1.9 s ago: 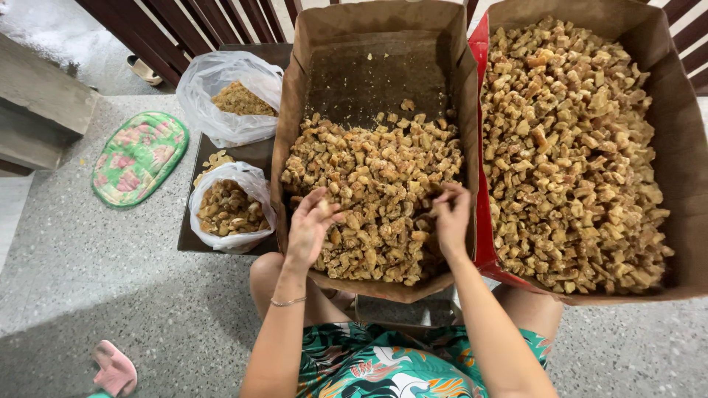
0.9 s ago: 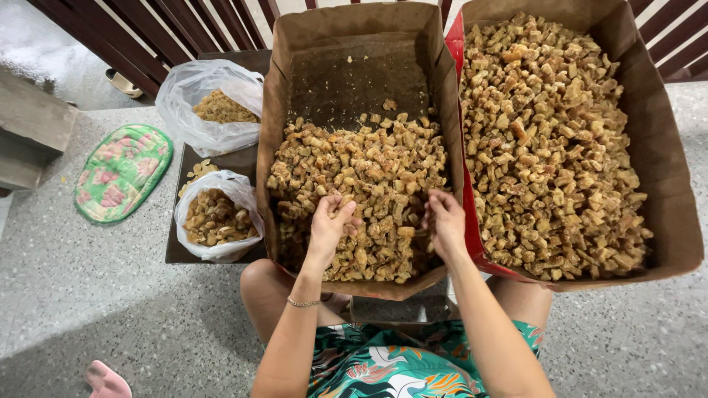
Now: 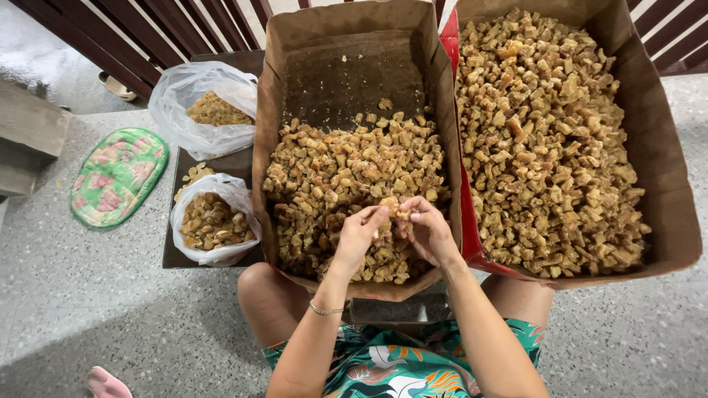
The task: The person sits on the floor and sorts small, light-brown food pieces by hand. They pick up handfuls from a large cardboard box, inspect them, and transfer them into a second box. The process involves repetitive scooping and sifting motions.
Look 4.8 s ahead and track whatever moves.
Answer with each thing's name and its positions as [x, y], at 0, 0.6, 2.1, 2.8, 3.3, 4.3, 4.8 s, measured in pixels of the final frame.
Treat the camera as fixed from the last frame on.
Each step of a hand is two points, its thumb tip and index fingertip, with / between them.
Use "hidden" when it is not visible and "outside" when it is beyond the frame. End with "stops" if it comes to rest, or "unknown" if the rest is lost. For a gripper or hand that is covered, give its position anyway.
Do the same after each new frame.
handful of light-brown food pieces: [396, 211] [400, 214] [414, 214] [410, 218] [386, 221] stops
left hand: [383, 209]/[391, 208] [390, 210]/[392, 204] [356, 192]/[359, 181] [353, 202]/[364, 197] [370, 204]/[370, 202] [349, 199]/[360, 191] [384, 215]/[381, 210]
right hand: [412, 214]/[406, 209] [416, 188]/[391, 191] [432, 189]/[412, 188] [425, 194]/[405, 200] [388, 207]/[381, 209] [389, 218]/[378, 210] [383, 224]/[378, 225]

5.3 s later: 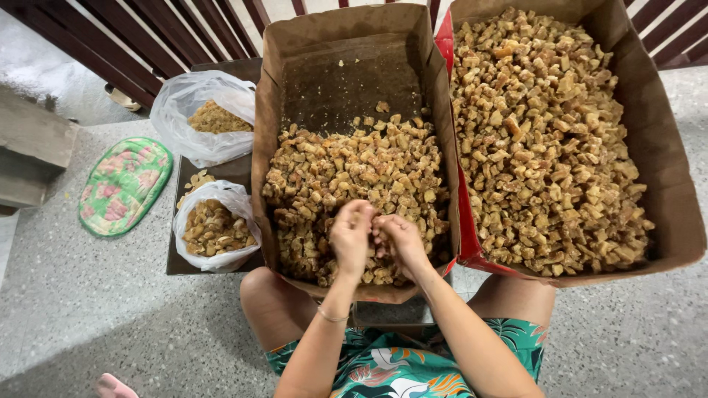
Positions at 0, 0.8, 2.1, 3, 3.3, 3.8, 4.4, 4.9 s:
handful of light-brown food pieces: [382, 232] [424, 221] [384, 225] [383, 229] [382, 228] [376, 227] [391, 232] [403, 217]
left hand: [370, 209]/[373, 205] [385, 203]/[388, 185] [369, 193]/[367, 195] [372, 198]/[377, 202] [358, 193]/[364, 196] [357, 196]/[358, 200] [319, 192]/[332, 190] [405, 223]/[413, 202]
right hand: [380, 218]/[373, 222] [440, 205]/[431, 201] [384, 204]/[380, 207] [387, 207]/[382, 213] [385, 207]/[378, 211] [375, 215]/[370, 216] [401, 207]/[385, 210] [412, 198]/[397, 194]

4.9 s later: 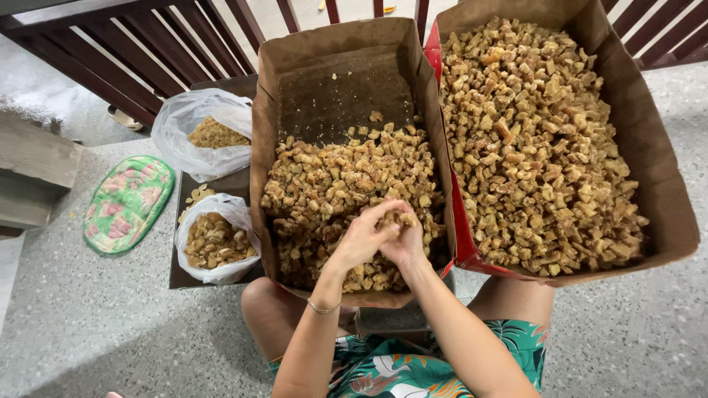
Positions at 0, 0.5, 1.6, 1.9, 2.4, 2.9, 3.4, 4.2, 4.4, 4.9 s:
handful of light-brown food pieces: [394, 221] [442, 200] hidden hidden hidden hidden hidden hidden hidden hidden
handful of light-brown food pieces: hidden hidden [368, 204] [368, 217] [390, 219] [402, 231] [388, 231] [389, 230] [371, 225] [367, 224]
left hand: [395, 227]/[402, 206] [323, 220]/[323, 208] [360, 209]/[368, 205] [362, 206]/[363, 214] [368, 212]/[376, 215] [356, 252]/[349, 224] [329, 214]/[349, 208] [343, 211]/[366, 216] [349, 211]/[365, 218] [358, 212]/[371, 217]
right hand: [402, 202]/[387, 199] [455, 172]/[444, 182] [380, 209]/[373, 201] [372, 223]/[367, 216] [395, 214]/[387, 210] [403, 205]/[397, 210] [388, 216]/[381, 216] [392, 215]/[386, 217] [381, 214]/[381, 215] [372, 222]/[367, 218]

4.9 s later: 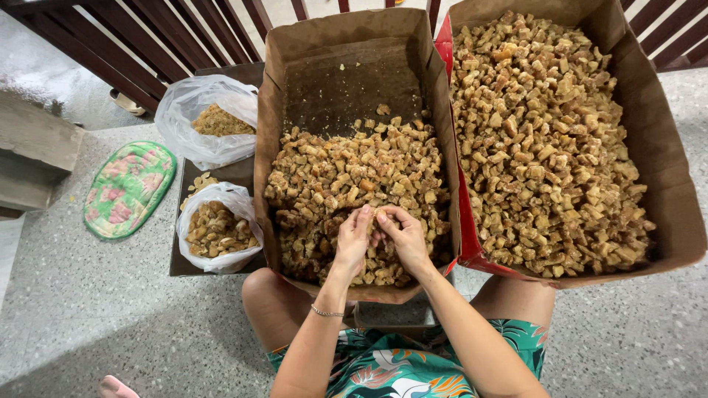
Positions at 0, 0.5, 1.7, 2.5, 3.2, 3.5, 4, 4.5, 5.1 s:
handful of light-brown food pieces: [375, 220] [376, 217] [398, 230] [381, 223] [395, 227] [382, 225] [385, 228] [391, 233] [404, 226]
left hand: [366, 207]/[379, 212] [372, 208]/[371, 214] [349, 204]/[375, 205] [369, 218]/[376, 213] [362, 212]/[373, 213] [372, 215]/[372, 206] [362, 211]/[372, 206] [365, 203]/[379, 209] [353, 212]/[359, 198]
right hand: [380, 217]/[375, 214] [378, 216]/[379, 214] [407, 213]/[396, 211] [388, 217]/[377, 209] [402, 209]/[389, 205] [387, 213]/[379, 213] [395, 214]/[380, 215] [398, 216]/[388, 217] [409, 204]/[400, 204]

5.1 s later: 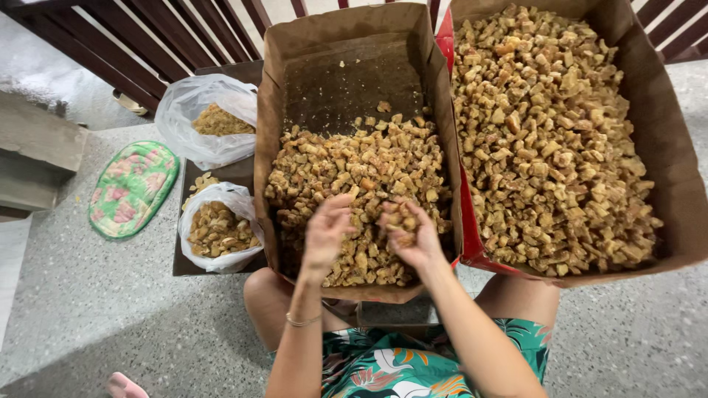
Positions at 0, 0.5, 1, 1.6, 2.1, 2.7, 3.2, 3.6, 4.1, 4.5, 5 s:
left hand: [349, 212]/[355, 198] [322, 210]/[317, 192] [336, 203]/[338, 193] [345, 210]/[353, 198] [325, 229]/[317, 213] [367, 229]/[364, 219] [373, 229]/[366, 202] [375, 230]/[368, 204] [371, 226]/[367, 204] [361, 225]/[369, 208] [372, 220]/[374, 216]
right hand: [406, 203]/[397, 202] [572, 133]/[593, 127] [410, 204]/[410, 193] [393, 201]/[367, 205] [401, 210]/[379, 213] [374, 220]/[369, 215] [397, 211]/[380, 212] [386, 219]/[379, 211] [380, 226]/[378, 208] [394, 215]/[385, 205] [382, 230]/[371, 222]

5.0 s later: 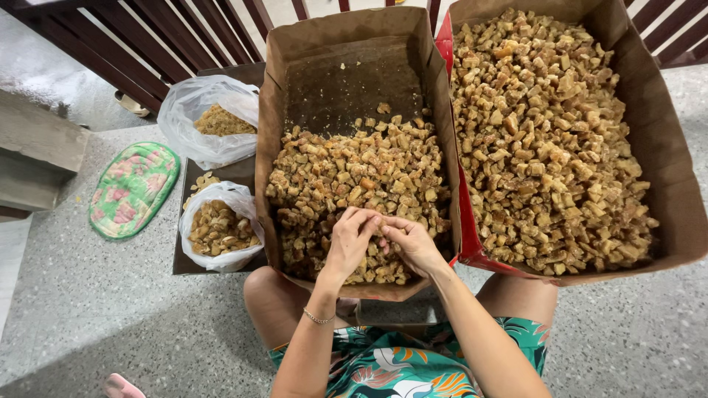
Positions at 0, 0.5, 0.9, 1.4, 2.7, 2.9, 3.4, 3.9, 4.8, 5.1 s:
handful of light-brown food pieces: [382, 229] [396, 241] [433, 211] hidden hidden hidden hidden hidden hidden hidden
handful of light-brown food pieces: hidden hidden hidden hidden [424, 224] [430, 230] [396, 231] [423, 232] [382, 213] [380, 211]
left hand: [376, 219]/[378, 215] [393, 229]/[400, 225] [305, 203]/[305, 190] [315, 217]/[303, 197] [343, 208]/[353, 215] [375, 216]/[367, 203] [381, 224]/[387, 213] [383, 204]/[382, 198] [379, 216]/[377, 193] [375, 214]/[375, 202]
right hand: [385, 229]/[375, 221] [407, 209]/[385, 215] [440, 184]/[434, 197] [518, 149]/[540, 142] [430, 201]/[421, 209] [437, 205]/[427, 211] [405, 208]/[389, 213] [432, 204]/[414, 205] [387, 221]/[383, 206] [388, 217]/[383, 208]

